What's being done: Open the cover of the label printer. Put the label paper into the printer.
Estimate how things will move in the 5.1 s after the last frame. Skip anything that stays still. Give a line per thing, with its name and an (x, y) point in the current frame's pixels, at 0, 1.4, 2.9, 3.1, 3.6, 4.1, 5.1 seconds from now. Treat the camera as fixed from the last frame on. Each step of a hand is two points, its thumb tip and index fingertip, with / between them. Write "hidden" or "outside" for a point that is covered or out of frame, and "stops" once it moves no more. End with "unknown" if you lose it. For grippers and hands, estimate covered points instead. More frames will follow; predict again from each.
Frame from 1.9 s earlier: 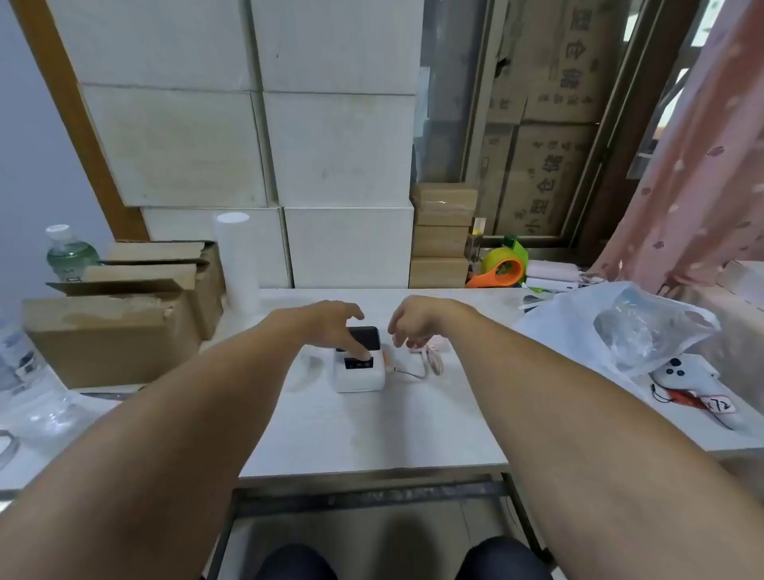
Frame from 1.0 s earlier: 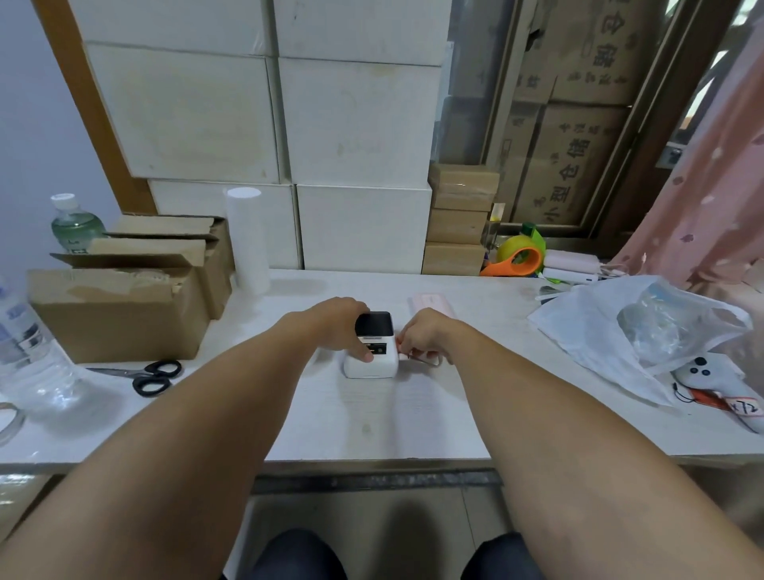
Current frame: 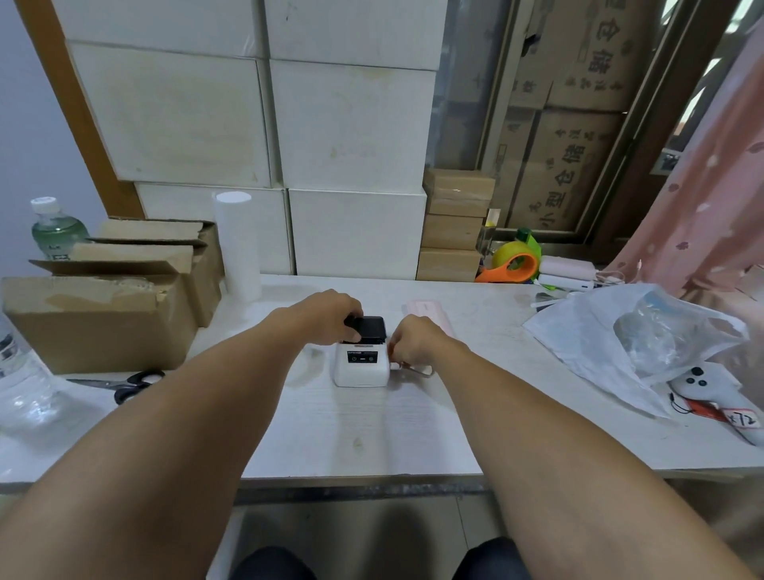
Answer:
small translucent empty roll core: hidden hidden (439, 309) (464, 326) (476, 333) hidden hidden
left hand: (355, 335)/(355, 323) (346, 281)/(334, 302) (348, 282)/(336, 304) (346, 282)/(339, 302) (345, 281)/(338, 302) (314, 310)/(299, 310) (286, 356)/(283, 334)
right hand: (399, 357)/(392, 362) (374, 345)/(361, 351) (431, 309)/(438, 308) (462, 322)/(467, 318) (478, 340)/(482, 339) (461, 301)/(489, 286) (395, 295)/(410, 284)

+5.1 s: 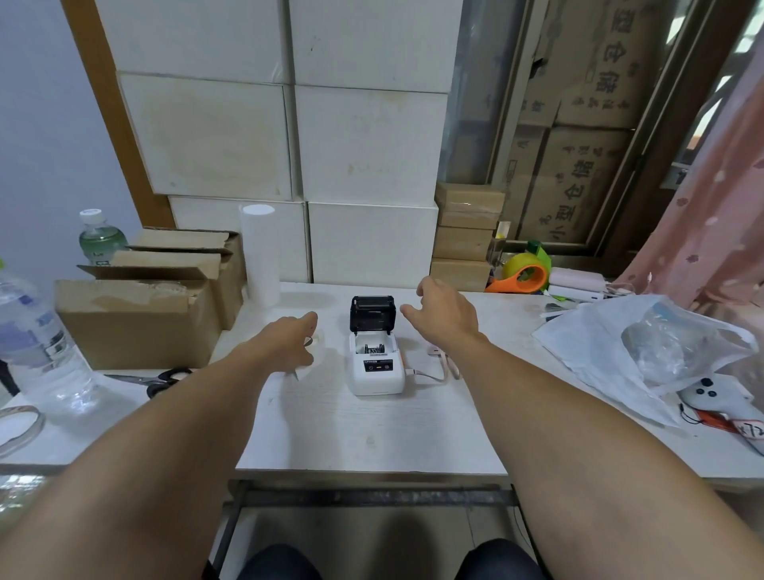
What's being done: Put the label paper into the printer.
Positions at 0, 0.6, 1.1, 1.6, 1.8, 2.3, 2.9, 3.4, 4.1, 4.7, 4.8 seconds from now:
white label paper roll: (308, 354) (309, 347) (313, 344) (313, 351) (315, 351) (320, 351) (319, 347) (318, 344) (311, 346) (342, 310) (344, 308)
left hand: (303, 358)/(301, 338) (307, 354)/(306, 340) (314, 356)/(310, 336) (319, 334)/(311, 336) (319, 333)/(310, 334) (318, 331)/(308, 337) (315, 333)/(314, 330) (320, 331)/(317, 333) (313, 333)/(321, 337) (346, 301)/(336, 309) (348, 299)/(342, 306)
right hand: (408, 302)/(422, 292) (363, 312)/(375, 307) (370, 317)/(382, 311) (345, 329)/(354, 332) (324, 345)/(340, 339) (342, 363)/(331, 361) (325, 348)/(321, 358) (335, 346)/(332, 335) (313, 351)/(330, 328) (346, 320)/(358, 297) (346, 317)/(360, 293)

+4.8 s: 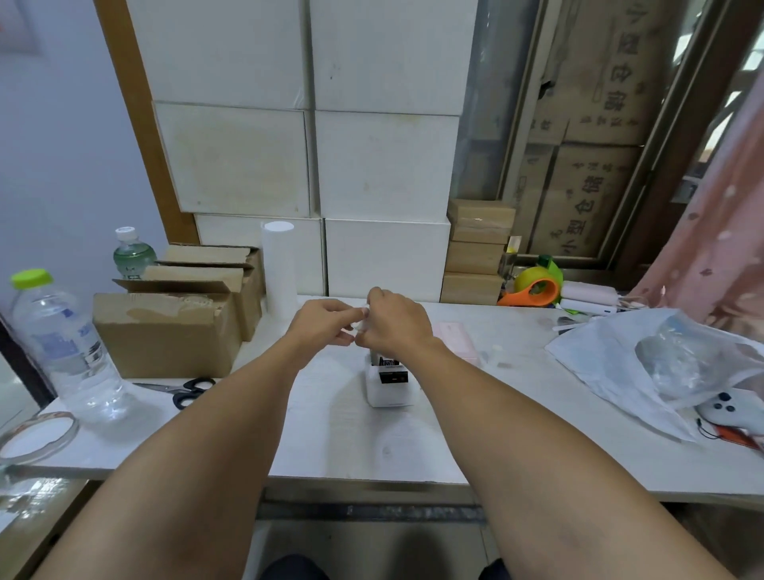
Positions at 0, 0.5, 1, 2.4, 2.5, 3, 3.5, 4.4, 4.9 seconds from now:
white label printer with black cover: (389, 373) (389, 373) (389, 373) (401, 365) (401, 364) (404, 365) (399, 365) stops
white label paper roll: (362, 321) (383, 313) (387, 330) (402, 341) (402, 340) (401, 344) (390, 345) (390, 354) (391, 357)
left hand: (365, 311)/(359, 318) (384, 315)/(375, 315) (391, 313)/(387, 334) (383, 360)/(370, 357) (385, 359)/(372, 356) (379, 355)/(371, 354) (366, 352)/(368, 358) (375, 356)/(367, 358) (373, 354)/(366, 358)
right hand: (362, 329)/(376, 306) (372, 328)/(386, 295) (382, 346)/(389, 330) (402, 351)/(406, 336) (403, 351)/(406, 336) (400, 357)/(401, 343) (390, 343)/(393, 347) (390, 363)/(397, 360) (391, 372)/(389, 359)

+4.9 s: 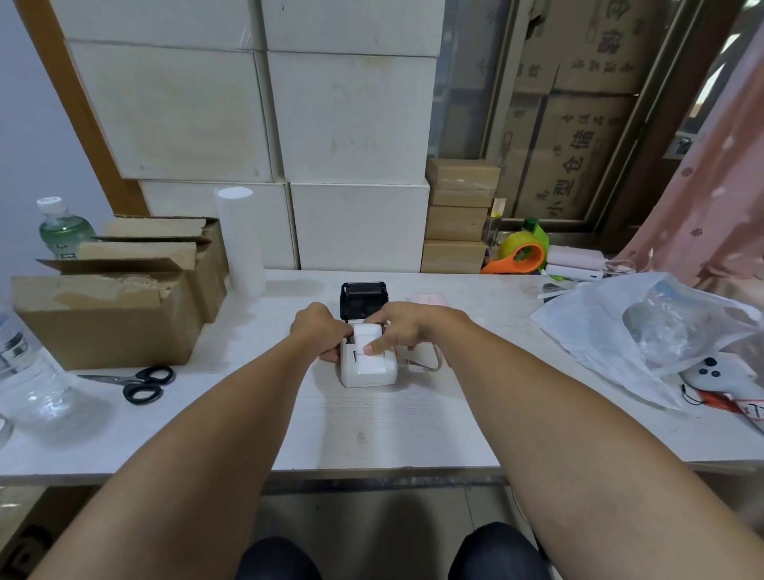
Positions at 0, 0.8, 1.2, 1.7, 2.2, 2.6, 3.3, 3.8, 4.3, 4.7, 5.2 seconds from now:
left hand: (346, 332)/(339, 337) (347, 327)/(361, 321) (356, 327)/(357, 331) (357, 331)/(361, 317) (355, 327)/(357, 325) (344, 332)/(359, 325) (356, 331)/(361, 327) (351, 325)/(352, 334) (365, 341)/(362, 330) (365, 340)/(362, 331) (361, 349)/(356, 324)
right hand: (366, 351)/(364, 336) (365, 351)/(371, 324) (367, 330)/(370, 331) (379, 337)/(374, 324) (387, 328)/(371, 326) (385, 335)/(370, 326) (375, 332)/(372, 331) (381, 326)/(368, 324) (398, 313)/(389, 311) (374, 299)/(370, 279) (385, 324)/(369, 317)

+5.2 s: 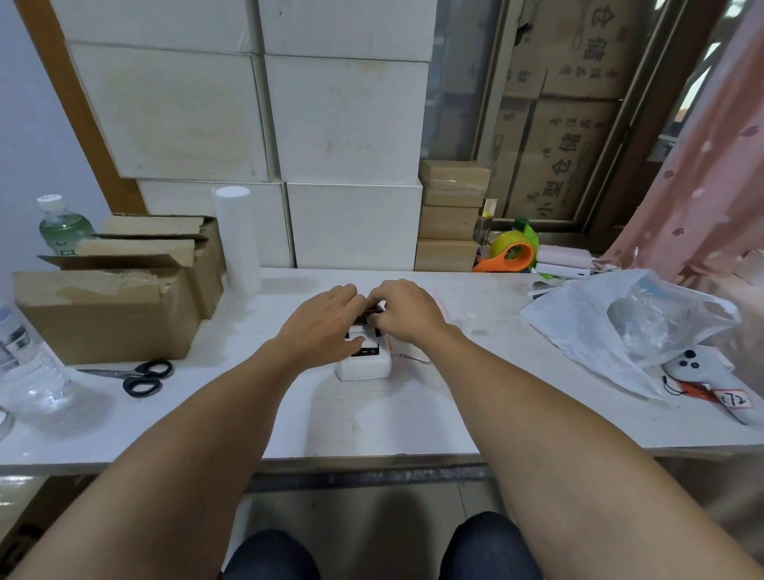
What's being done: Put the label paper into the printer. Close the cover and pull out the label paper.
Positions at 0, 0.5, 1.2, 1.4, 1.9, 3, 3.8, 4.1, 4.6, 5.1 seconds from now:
white label printer with black cover: (363, 349) (363, 348) (355, 323) (358, 322) (358, 322) (360, 324) (364, 329) stops
left hand: (356, 342)/(351, 319) (369, 356)/(356, 331) (355, 338)/(344, 302) (359, 340)/(347, 307) (362, 341)/(350, 309) (360, 341)/(351, 311) (358, 340)/(340, 311) (354, 333)/(339, 317) (356, 333)/(340, 320) (353, 330)/(331, 307)
right hand: (380, 319)/(364, 312) (369, 333)/(366, 330) (365, 333)/(368, 305) (371, 333)/(369, 304) (369, 334)/(369, 303) (382, 319)/(380, 311) (374, 322)/(381, 317) (377, 332)/(384, 317) (373, 330)/(384, 321) (376, 327)/(383, 310)

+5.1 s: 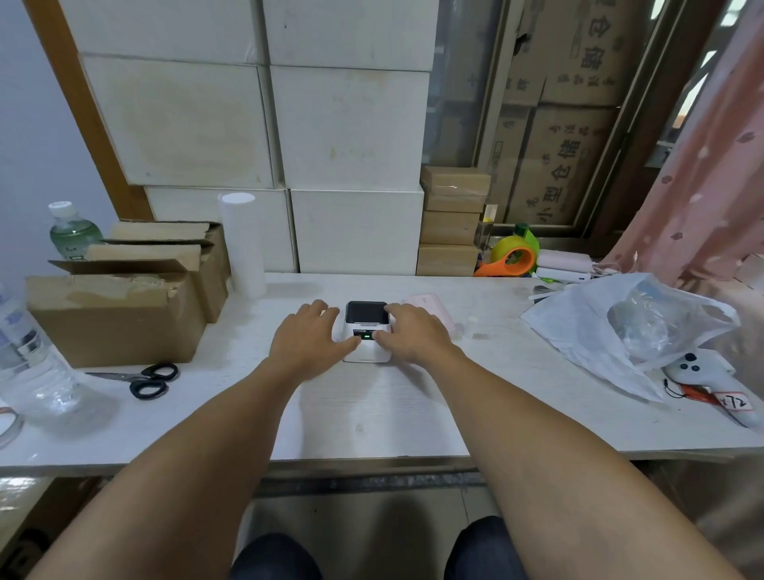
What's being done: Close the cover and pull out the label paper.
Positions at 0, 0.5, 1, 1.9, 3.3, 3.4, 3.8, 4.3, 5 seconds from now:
left hand: (356, 334)/(334, 311) (348, 289)/(324, 258) (333, 282)/(308, 257) (336, 299)/(312, 285) (348, 335)/(335, 349) stops
right hand: (379, 330)/(385, 314) (384, 283)/(397, 257) (391, 280)/(405, 258) (384, 314)/(402, 291) (376, 332)/(394, 333) (375, 332)/(395, 334) (383, 335)/(398, 333) (386, 336)/(392, 333) (383, 336)/(399, 334)

